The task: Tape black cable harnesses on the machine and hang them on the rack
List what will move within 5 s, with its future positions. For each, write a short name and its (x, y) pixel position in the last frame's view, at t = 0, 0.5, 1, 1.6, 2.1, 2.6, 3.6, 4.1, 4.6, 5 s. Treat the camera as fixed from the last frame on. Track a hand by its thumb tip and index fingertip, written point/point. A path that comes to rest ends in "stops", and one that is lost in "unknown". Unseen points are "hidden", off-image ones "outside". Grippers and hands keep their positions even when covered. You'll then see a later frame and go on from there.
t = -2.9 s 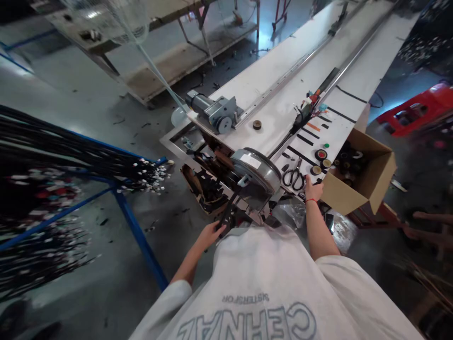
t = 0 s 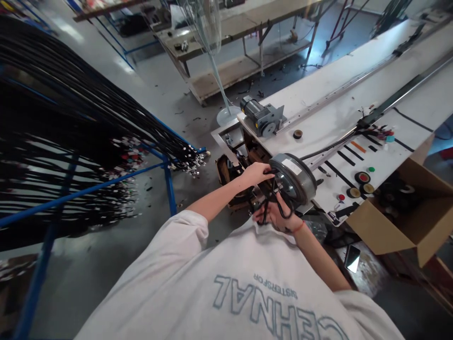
black cable harness: (308, 156) (315, 160) (314, 161) (311, 165) (313, 166) (312, 167) (307, 157) (310, 162) (312, 161) (314, 160)
black-handled scissors: (273, 198) (327, 205) (325, 181) (326, 192) stops
left hand: (273, 176)/(270, 173) (279, 185)/(282, 193) (288, 183)/(287, 195) (270, 191)/(264, 200) (274, 200)/(265, 209) (268, 212)/(259, 216) (267, 183)/(264, 190) (270, 196)/(268, 200) unknown
right hand: (279, 193)/(268, 212) (321, 199)/(324, 210) (309, 176)/(304, 185) (357, 172)/(366, 171) (357, 174)/(363, 172) (355, 175)/(363, 173) (274, 190)/(276, 191) (273, 189)/(270, 184) (326, 189)/(335, 188) (344, 196)/(357, 208)

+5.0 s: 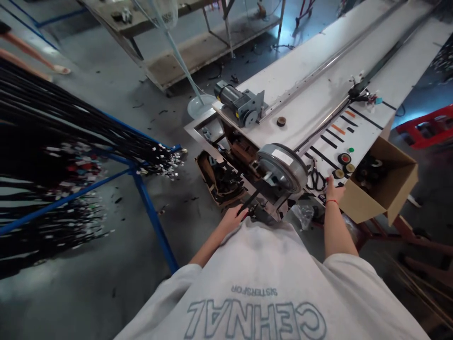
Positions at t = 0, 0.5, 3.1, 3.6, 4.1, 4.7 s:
black cable harness: (301, 146) (305, 144) (306, 142) (309, 139) (310, 134) (313, 134)
left hand: (248, 210)/(245, 215) (252, 204)/(251, 209) (246, 204)/(245, 205) (249, 203)/(250, 205) (251, 204)/(253, 207) (249, 203)/(247, 199)

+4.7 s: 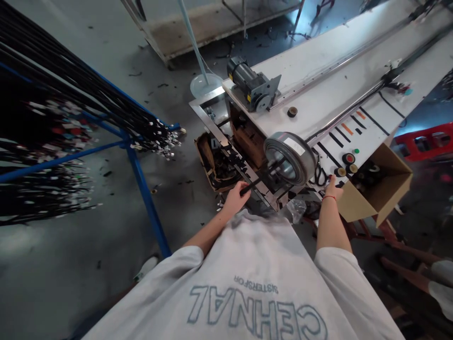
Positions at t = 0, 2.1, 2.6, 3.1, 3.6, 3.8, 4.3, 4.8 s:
black cable harness: (326, 129) (337, 121) (336, 121) (338, 117) stops
left hand: (250, 191)/(249, 187) (263, 182)/(261, 182) (246, 195)/(242, 197) (258, 188)/(255, 198) (258, 189)/(259, 203) (258, 183)/(259, 197) (268, 182)/(265, 196) (249, 198)/(249, 200)

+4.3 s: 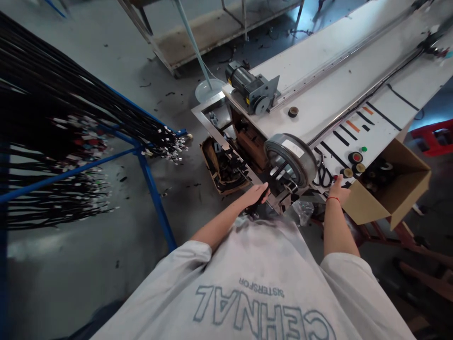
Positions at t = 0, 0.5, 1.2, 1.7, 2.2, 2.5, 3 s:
black cable harness: (343, 117) (342, 116) (345, 113) (349, 113) (361, 113) (359, 113) (351, 108)
black-handled scissors: (323, 173) (323, 173) (323, 173) (323, 173) (319, 170) (317, 169) (273, 181)
left hand: (270, 185)/(267, 199) (251, 202)/(252, 204) (265, 178)/(264, 185) (266, 175)/(267, 182) (275, 169)/(273, 177) (274, 174)/(270, 172) (266, 160)/(267, 156)
right hand: (340, 176)/(342, 191) (337, 177)/(343, 190) (338, 177)/(342, 191) (340, 170)/(352, 172) (290, 134)/(289, 148) (314, 179)/(315, 178) (278, 179)/(266, 202)

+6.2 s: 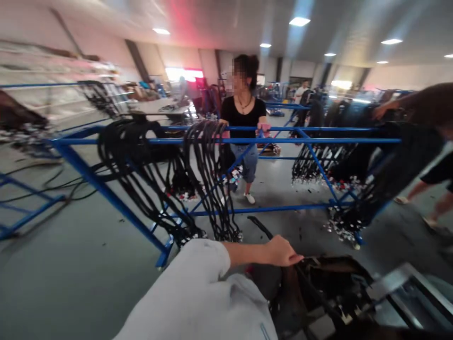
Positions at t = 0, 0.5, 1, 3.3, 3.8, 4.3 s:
black cable harness: (311, 288) (281, 214) (258, 158) hidden hidden hidden
left hand: (301, 255)/(289, 259) (311, 271)/(297, 277) (259, 130)/(267, 137) unknown

